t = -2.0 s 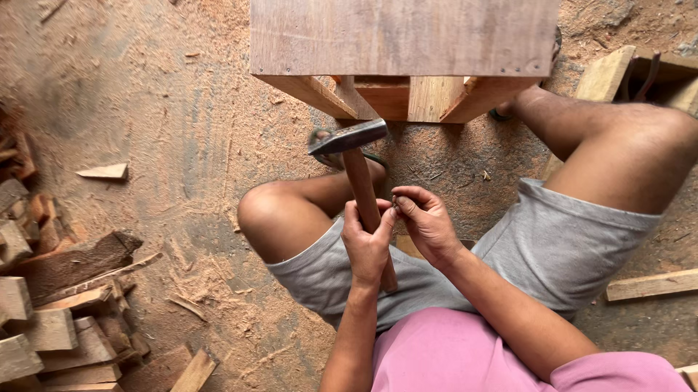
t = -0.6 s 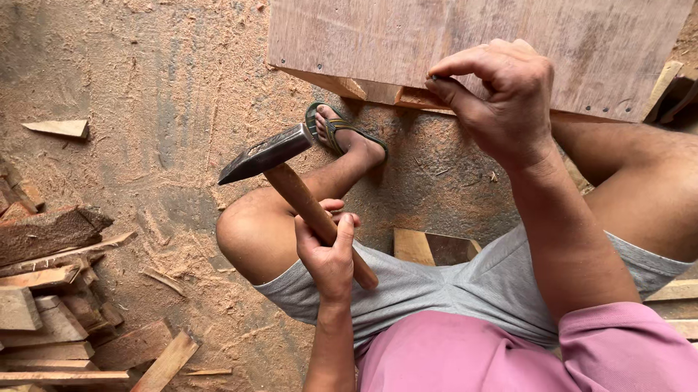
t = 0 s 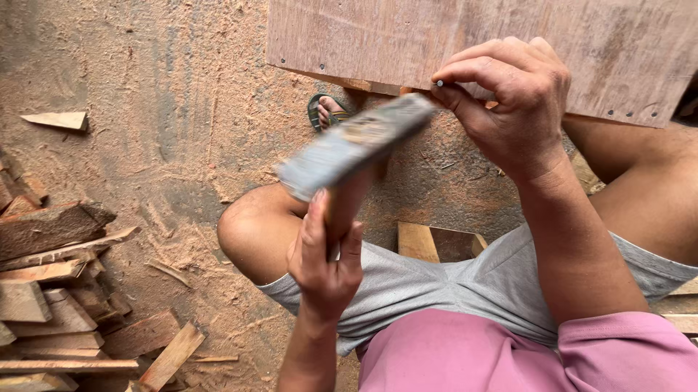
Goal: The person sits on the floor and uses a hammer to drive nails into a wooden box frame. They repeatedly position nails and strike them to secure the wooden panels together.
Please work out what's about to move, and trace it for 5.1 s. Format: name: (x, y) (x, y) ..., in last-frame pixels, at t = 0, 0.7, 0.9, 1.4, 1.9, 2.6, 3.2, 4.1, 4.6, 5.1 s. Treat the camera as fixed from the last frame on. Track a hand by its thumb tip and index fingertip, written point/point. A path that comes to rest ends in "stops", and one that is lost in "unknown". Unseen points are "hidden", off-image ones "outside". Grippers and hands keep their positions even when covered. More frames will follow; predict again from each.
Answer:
hammer with wooden handle: (342, 196) (368, 147) (327, 97) (317, 67) (305, 73) (293, 89) stops
left hand: (356, 223)/(319, 198) (354, 180)/(335, 145) (332, 153)/(298, 108) (313, 109)/(301, 56) (316, 104)/(280, 58) (273, 132)/(340, 82) (432, 108)/(432, 106) (422, 93)/(420, 90) (428, 99)/(422, 94) (424, 99)/(419, 95)
right hand: (442, 82)/(445, 86) (427, 85)/(443, 81) (458, 99)/(474, 91) (474, 135)/(477, 125) (476, 129)/(480, 125) (482, 128)/(488, 131) (504, 118)/(493, 139) (520, 132)/(559, 89) (523, 133)/(563, 89) (533, 126)/(549, 106)

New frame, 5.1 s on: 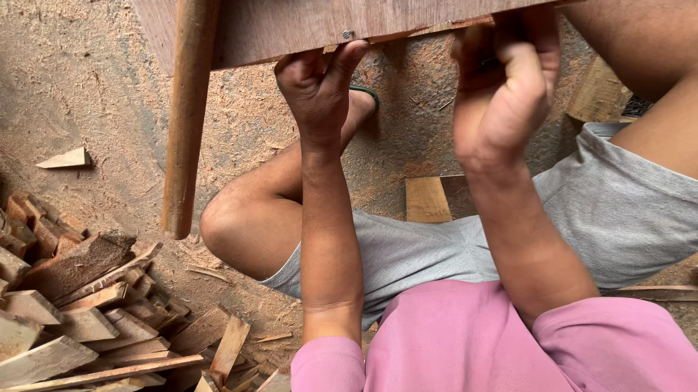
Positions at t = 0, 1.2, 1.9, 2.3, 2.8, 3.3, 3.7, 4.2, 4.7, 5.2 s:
hammer with wooden handle: (190, 87) (190, 87) (190, 87) (190, 87) (191, 109) (325, 123) (312, 134) (298, 135) (300, 147) (238, 211)
left hand: (359, 51)/(353, 46) (201, 148)/(253, 43) (212, 136)/(263, 55) (241, 177)/(156, 156) (235, 177)/(181, 171) (309, 189)/(281, 151) (299, 196)/(262, 164) (292, 193)/(266, 162) (293, 213)/(262, 189) (273, 236)/(231, 209)
right hand: (503, 45)/(517, 13) (432, 48)/(441, 48) (444, 47)/(456, 47) (454, 46)/(455, 37) (434, 45)/(441, 49) (424, 46)/(434, 39) (419, 47)/(430, 38) (424, 42)/(434, 31) (413, 42)/(425, 31) (400, 36)/(418, 32)

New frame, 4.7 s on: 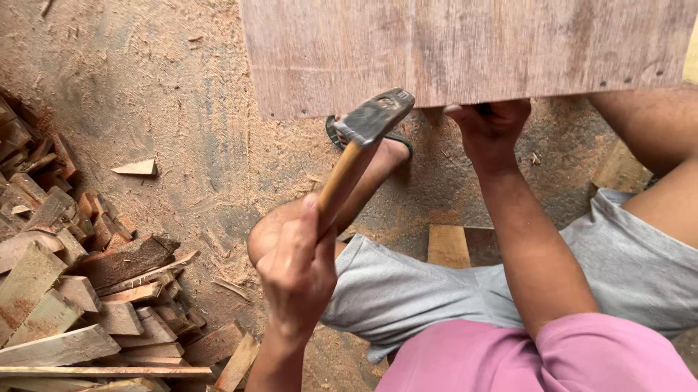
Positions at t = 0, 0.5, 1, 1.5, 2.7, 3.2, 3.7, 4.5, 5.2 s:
hammer with wooden handle: (341, 180) (285, 222) (229, 335) (344, 168) (247, 122) stops
small steel nail: hidden hidden hidden hidden hidden (483, 120) (482, 108) (427, 164) (401, 153)
left hand: (326, 233)/(305, 209) (307, 248)/(280, 220) (328, 238)/(312, 219) (330, 220)/(311, 183) (352, 189)/(329, 159) (264, 141)/(304, 84) (263, 138)/(302, 74) (422, 172)/(417, 162) (396, 158)/(389, 153)
right hand: (448, 107)/(460, 99) (438, 101)/(455, 99) (442, 109)/(451, 104) (441, 101)/(452, 95) (496, 131)/(511, 78) (494, 114)/(522, 56) (493, 97)/(524, 41) (435, 155)/(437, 96) (412, 160)/(408, 151)

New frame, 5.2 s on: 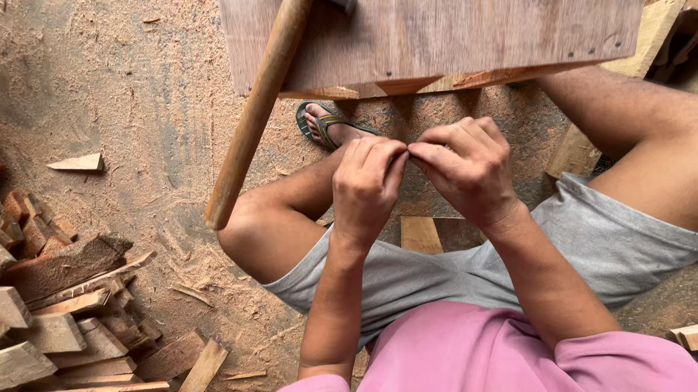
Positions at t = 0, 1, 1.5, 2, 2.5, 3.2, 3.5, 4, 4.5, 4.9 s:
hammer with wooden handle: (264, 93) (265, 95) (285, 128) (357, 160) (365, 141) (343, 147) (333, 182) (344, 130) (206, 219) (179, 274)
small steel nail: (408, 149) (421, 57) (430, 56) hidden hidden hidden hidden hidden (404, 56) (404, 56)
left hand: (403, 155)/(398, 149) (278, 142)/(251, 129) (319, 185)/(285, 163) (350, 190)/(326, 158) (338, 185)/(323, 158) (327, 190)/(308, 159) (332, 200)/(312, 173) (325, 180)/(309, 156) (303, 199)/(296, 188) (301, 202)/(252, 172)
right hand: (417, 157)/(415, 148) (434, 62)/(439, 63) (425, 62)/(435, 63) (418, 60)/(432, 70) (417, 62)/(430, 71) (411, 79)/(444, 74) (412, 85)/(443, 79) (413, 78)/(443, 75) (403, 77)/(430, 66) (402, 69)/(431, 61)

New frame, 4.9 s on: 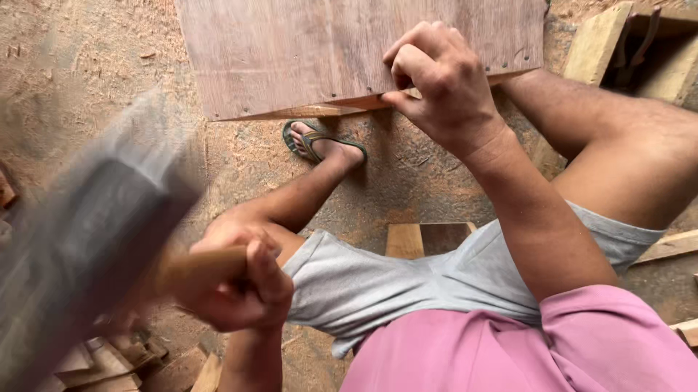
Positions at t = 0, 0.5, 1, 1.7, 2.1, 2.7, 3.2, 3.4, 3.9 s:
hammer with wooden handle: (169, 272) (318, 140) (271, 144) (293, 161) (240, 183) (165, 168) (150, 144) (148, 124) (152, 135)
wooden box frame with plywood panels: (362, 52) (362, 52) (362, 52) (362, 52) (362, 52) (362, 52) (362, 52) (338, 55) (338, 42)
left hand: (284, 214)/(237, 184) (311, 195)/(291, 162) (284, 190)/(247, 158) (304, 199)/(274, 169) (290, 194)/(280, 200) (217, 159)/(204, 165) (194, 131)/(176, 130) (191, 110)/(171, 114) (199, 117)/(173, 128)
right hand: (387, 94)/(410, 87) (385, 92)/(398, 73) (383, 86)/(401, 69) (388, 82)/(404, 68) (458, 5)/outside outside/(509, 6) (558, 26)/outside (546, 15)/outside (515, 62)/(519, 39)

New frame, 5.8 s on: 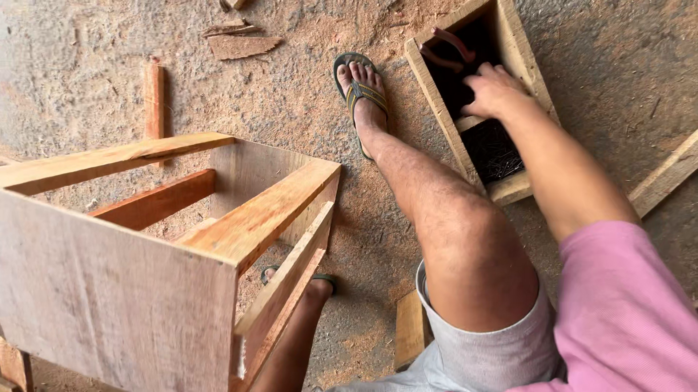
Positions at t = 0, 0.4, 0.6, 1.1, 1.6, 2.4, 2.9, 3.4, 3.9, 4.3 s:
right hand: (465, 114)/(468, 81) (456, 104)/(458, 91) (405, 113)/(410, 99) (317, 108)/(338, 85) (332, 96)/(350, 80) (334, 99)/(346, 94) (338, 100)/(347, 103) (394, 91)/(393, 103) (556, 70)/(558, 97) (363, 302)/(352, 333)

